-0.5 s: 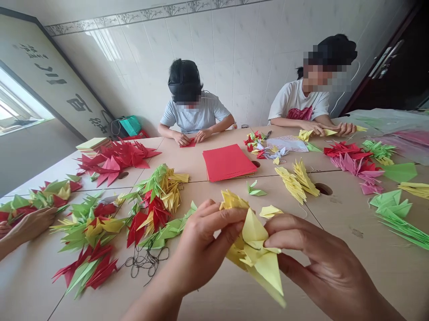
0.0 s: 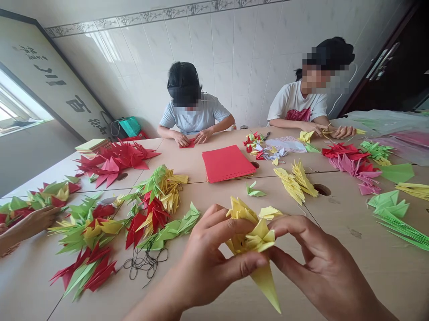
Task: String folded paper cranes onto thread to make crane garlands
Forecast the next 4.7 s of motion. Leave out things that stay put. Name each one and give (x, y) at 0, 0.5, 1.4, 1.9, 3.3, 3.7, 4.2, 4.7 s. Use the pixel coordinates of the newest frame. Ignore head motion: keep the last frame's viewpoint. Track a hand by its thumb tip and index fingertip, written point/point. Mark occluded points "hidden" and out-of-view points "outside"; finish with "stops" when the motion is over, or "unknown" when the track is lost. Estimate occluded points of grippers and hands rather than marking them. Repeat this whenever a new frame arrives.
yellow paper crane garland on black thread: (253, 239) (260, 250) (251, 235) (248, 231) (252, 231) (255, 229) (253, 232) (250, 227)
left hand: (266, 261)/(260, 236) (260, 245)/(255, 240) (234, 218)/(240, 214) (237, 225)/(243, 215) (262, 257)/(268, 236) (260, 257)/(255, 223) (255, 265)/(251, 223) (259, 258)/(247, 211)
right hand: (268, 245)/(271, 237) (263, 237)/(265, 241) (280, 257)/(270, 261) (276, 255)/(268, 259) (271, 246)/(269, 238) (276, 248)/(272, 245) (280, 254)/(275, 251) (283, 260)/(279, 262)

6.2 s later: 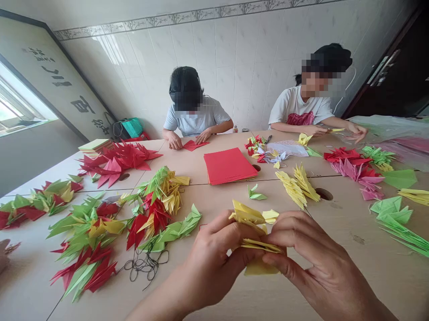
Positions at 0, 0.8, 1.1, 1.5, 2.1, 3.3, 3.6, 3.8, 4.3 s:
yellow paper crane garland on black thread: (255, 237) (257, 237) (236, 215) (248, 224) (252, 225) (251, 228) (252, 229) (251, 223) (236, 238)
left hand: (258, 249)/(264, 246) (245, 232)/(247, 210) (229, 216)/(237, 217) (239, 233)/(256, 232) (249, 230)/(251, 215) (243, 243)/(270, 235) (246, 243)/(273, 236) (245, 235)/(269, 228) (239, 238)/(216, 203)
right hand: (265, 253)/(267, 251) (278, 236)/(267, 226) (281, 247)/(282, 226) (260, 241)/(267, 239) (277, 240)/(276, 228) (266, 241)/(262, 220) (268, 242)/(263, 228) (265, 235)/(259, 223) (248, 247)/(247, 243)

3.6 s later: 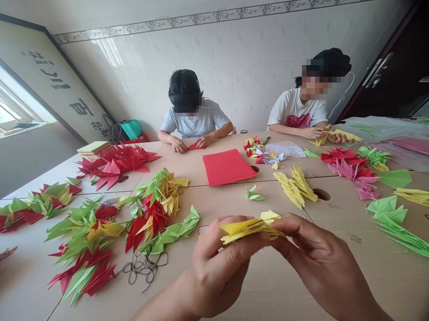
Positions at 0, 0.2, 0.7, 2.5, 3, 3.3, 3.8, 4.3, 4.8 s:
yellow paper crane garland on black thread: (249, 229) (249, 223) (235, 239) (236, 275) (236, 273) (235, 265) (234, 249) stops
left hand: (243, 244)/(269, 236) (243, 235)/(266, 228) (237, 238)/(215, 204) unknown
right hand: (265, 242)/(261, 228) (262, 235)/(256, 223) (246, 247)/(246, 244) (250, 284)/(244, 272) (250, 279)/(245, 270) (250, 266)/(246, 261) (252, 244)/(249, 244) (256, 258)/(253, 252) (252, 253)/(251, 254)

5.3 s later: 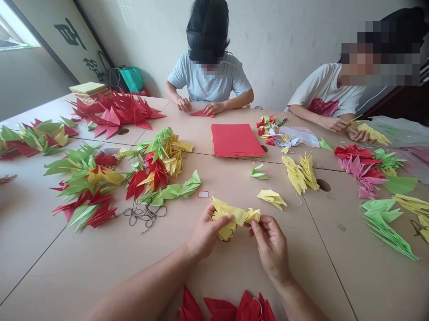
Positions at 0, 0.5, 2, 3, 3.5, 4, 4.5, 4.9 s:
yellow paper crane garland on black thread: (233, 218) (232, 217) (230, 216) (235, 213) (225, 239) (225, 241) (220, 242) (218, 242)
left hand: (233, 215)/(227, 211) (233, 212)/(227, 208) (229, 206)/(225, 207) (205, 187)/(203, 190) (172, 207)/(172, 208) (177, 215)/(177, 212) (178, 218)/(180, 215) (179, 219)/(180, 216)
right hand: (252, 221)/(252, 222) (251, 220)/(250, 219) (247, 220)/(245, 222) (272, 209)/(270, 210) (284, 233)/(276, 230) (293, 249)/(284, 234) (281, 257)/(264, 249) (264, 260)/(246, 254)

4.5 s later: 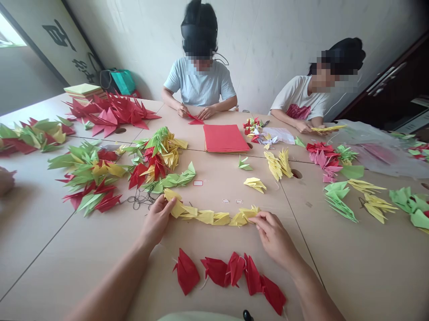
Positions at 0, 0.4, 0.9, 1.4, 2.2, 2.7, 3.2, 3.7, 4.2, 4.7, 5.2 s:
yellow paper crane garland on black thread: (213, 217) (212, 217) (213, 215) (217, 217) (222, 214) (216, 216) (217, 223) (215, 222) (216, 222) (222, 221) (235, 227)
left hand: (178, 197)/(179, 198) (179, 197)/(180, 198) (178, 198)/(180, 200) (175, 196)/(178, 202) (179, 199)/(182, 204) (192, 212)/(189, 210) (198, 222)/(195, 217) (197, 220)/(193, 217) (195, 223)/(194, 214) (199, 226)/(197, 234) (221, 235)/(221, 245)
right hand: (261, 226)/(249, 222) (248, 228)/(234, 226) (224, 224)/(218, 222) (201, 226)/(199, 219) (186, 221)/(182, 209) (227, 219)/(220, 209) (205, 222)/(197, 226) (216, 221)/(209, 224) (224, 225)/(217, 227) (219, 230)/(212, 232) (227, 243)/(220, 233)

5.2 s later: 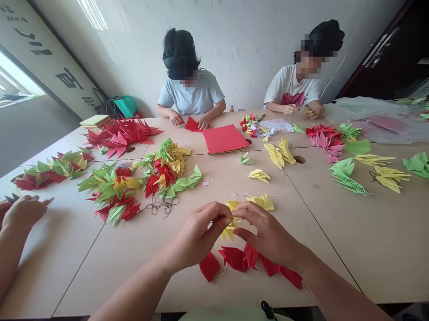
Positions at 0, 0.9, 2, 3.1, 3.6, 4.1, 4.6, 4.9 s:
yellow paper crane garland on black thread: (240, 210) (254, 213) (255, 221) (252, 216) (257, 214) stops
left hand: (227, 217)/(229, 226) (242, 217)/(244, 196) (211, 218)/(217, 211) (208, 221)/(209, 216) (218, 215)/(219, 217) (241, 228)/(239, 208) (228, 224)/(229, 210) (254, 225)/(253, 208)
right hand: (236, 226)/(228, 219) (325, 186)/(310, 189) (316, 201)/(308, 201) (322, 200)/(319, 200) (322, 200)/(317, 199) (321, 199)/(315, 200) stops

